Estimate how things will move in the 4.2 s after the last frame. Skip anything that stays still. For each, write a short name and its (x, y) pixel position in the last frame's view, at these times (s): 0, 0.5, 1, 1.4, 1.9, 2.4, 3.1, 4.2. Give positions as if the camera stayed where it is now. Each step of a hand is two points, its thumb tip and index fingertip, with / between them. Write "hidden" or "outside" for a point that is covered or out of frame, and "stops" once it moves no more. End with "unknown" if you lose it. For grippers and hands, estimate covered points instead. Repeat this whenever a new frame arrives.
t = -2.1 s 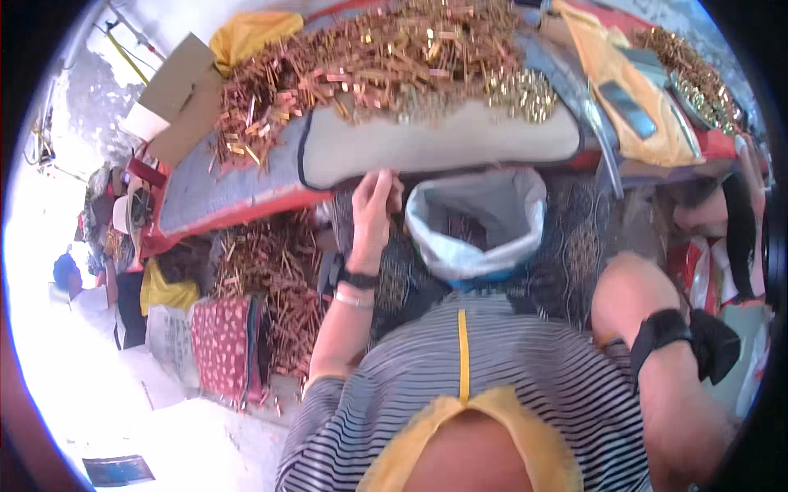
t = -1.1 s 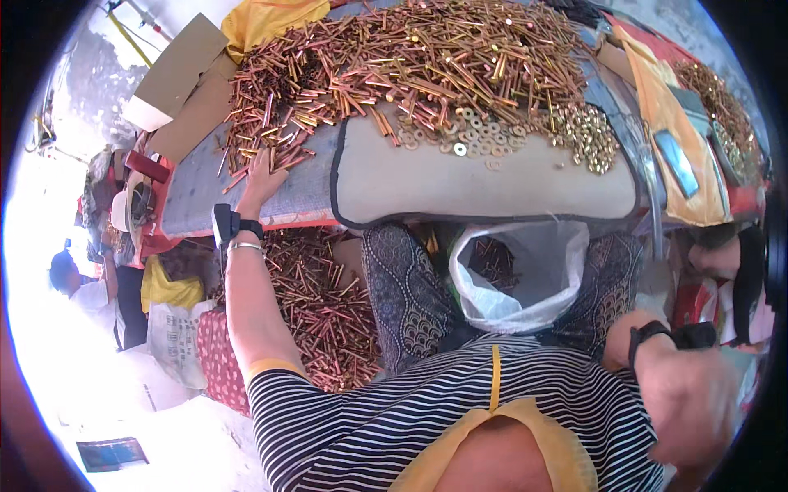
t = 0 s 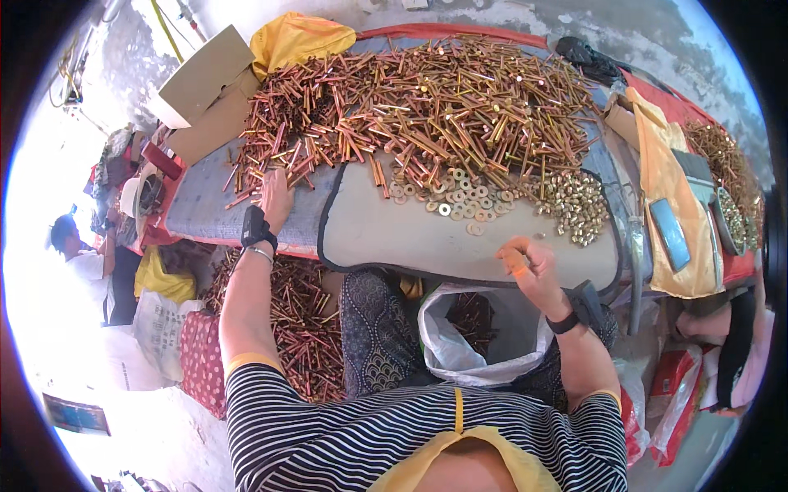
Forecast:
bunch of copper-colored metal sleeves: (278, 176) (371, 151) (364, 160) (443, 179) (471, 205) (469, 213) (501, 250) (521, 217)
left hand: (289, 187)/(284, 174) (350, 174)/(351, 160) (349, 174)/(350, 144) (446, 182)/(450, 172) (488, 204)/(493, 193) (484, 213)/(494, 202) (511, 260)/(519, 260) (501, 229)/(518, 218)
right hand: (503, 255)/(501, 258) (501, 250)/(504, 248) (499, 256)/(501, 250) (506, 239)/(508, 224) (519, 228)/(516, 212) (534, 233)/(531, 223) (517, 237)/(513, 231) (546, 218)/(548, 213)

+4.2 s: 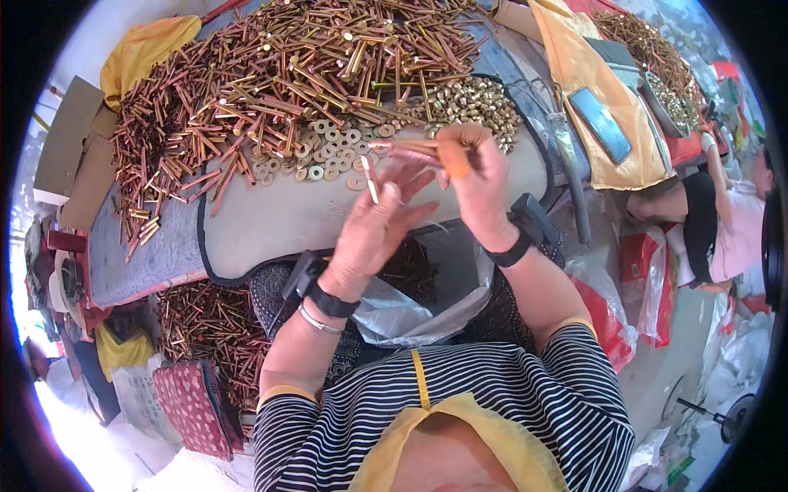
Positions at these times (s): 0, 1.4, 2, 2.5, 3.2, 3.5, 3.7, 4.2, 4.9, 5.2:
bunch of copper-colored metal sleeves: (410, 153) (267, 178) (276, 172) (280, 173) (307, 174) (310, 174) (322, 176) (332, 181) (333, 175) (353, 182)
long copper-colored bolt: hidden (392, 119) (390, 178) (396, 183) (406, 189) (410, 192) (415, 168) (410, 179) (417, 186) (419, 188)
left hand: (387, 177)/(408, 154) (269, 165)/(273, 156) (265, 160)/(271, 143) (271, 161)/(277, 146) (308, 157)/(312, 154) (311, 160)/(318, 156) (327, 162)/(332, 159) (359, 176)/(362, 166) (339, 165)/(352, 148) (372, 178)/(385, 171)
right hand: (443, 146)/(443, 138) (396, 117)/(394, 105) (413, 190)/(401, 179) (393, 192)/(382, 188) (406, 196)/(400, 191) (426, 195)/(400, 183) (428, 182)/(414, 169) (394, 188)/(398, 136) (463, 159)/(462, 154) (462, 156)/(458, 148)

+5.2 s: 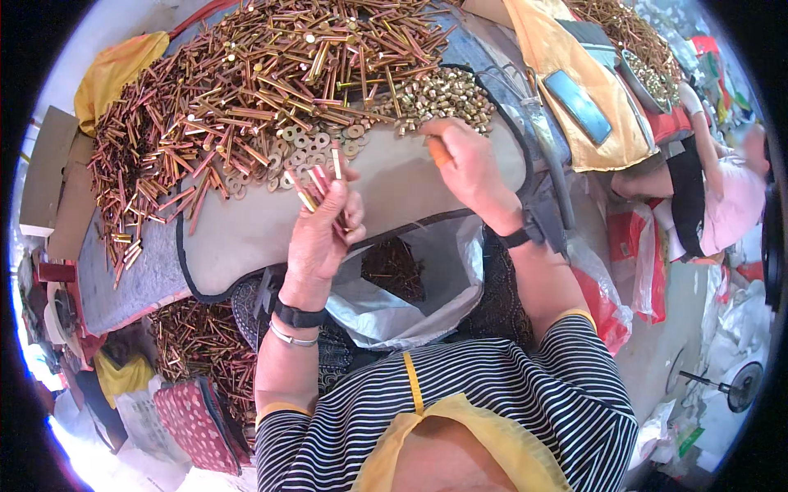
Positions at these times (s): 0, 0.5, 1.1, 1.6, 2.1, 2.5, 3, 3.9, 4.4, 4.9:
bunch of copper-colored metal sleeves: (320, 189) (359, 205) (362, 210) (365, 219) (366, 210) (360, 208) (356, 209) (361, 212) (361, 210) (296, 193)
long copper-colored bolt: (388, 188) (393, 192) (396, 200) (399, 211) (390, 197) (390, 193) (383, 200) (389, 201) (386, 202) hidden
small brass cone nut: (427, 130) (403, 172) (407, 182) (410, 198) (401, 185) (402, 178) (391, 190) (399, 188) (394, 193) hidden
left hand: (339, 184)/(352, 174) (382, 209)/(394, 208) (387, 218)/(394, 216) (391, 229)/(400, 225) (380, 214)/(388, 208) (381, 216)/(388, 212) (376, 214)/(383, 212) (381, 219)/(386, 218) (377, 219)/(384, 214) (326, 195)/(336, 181)
right hand: (430, 150)/(426, 142) (409, 170)/(401, 162) (411, 183)/(405, 175) (410, 195)/(409, 191) (407, 170)/(411, 175) (406, 181)/(413, 179) (395, 183)/(400, 178) (400, 183)/(403, 178) (396, 187)/(400, 181) (387, 129)/(390, 115)

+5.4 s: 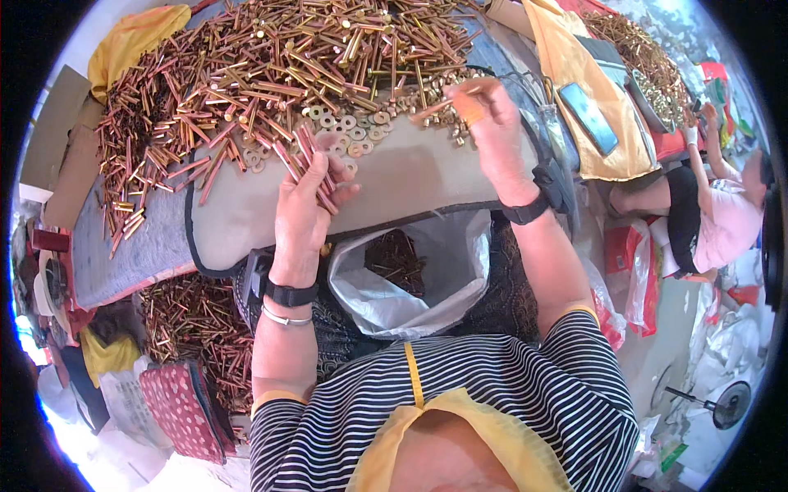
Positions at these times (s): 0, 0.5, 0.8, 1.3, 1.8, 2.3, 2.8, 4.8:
bunch of copper-colored metal sleeves: (308, 162) (267, 165) (272, 163) (299, 166) (324, 170) (334, 171) (373, 178) (382, 197)
long copper-colored bolt: (436, 108) (365, 168) (374, 160) (389, 147) (399, 159) (401, 164) (414, 176) (418, 186)
flat metal washer: (348, 166) (348, 166) (360, 158) (381, 145) (395, 159) (407, 165) hidden hidden
left hand: (317, 155)/(330, 142) (260, 151)/(266, 140) (263, 147)/(272, 134) (304, 149)/(312, 144) (339, 151)/(345, 149) (353, 153)/(361, 152) (384, 167)/(392, 163) (407, 198)/(420, 208)
right hand: (453, 97)/(455, 92) (382, 170)/(378, 164) (355, 161)/(360, 158) (397, 159)/(384, 144) (417, 166)/(406, 153) (426, 168)/(417, 154) (405, 186)/(416, 125) (438, 165)/(436, 155)

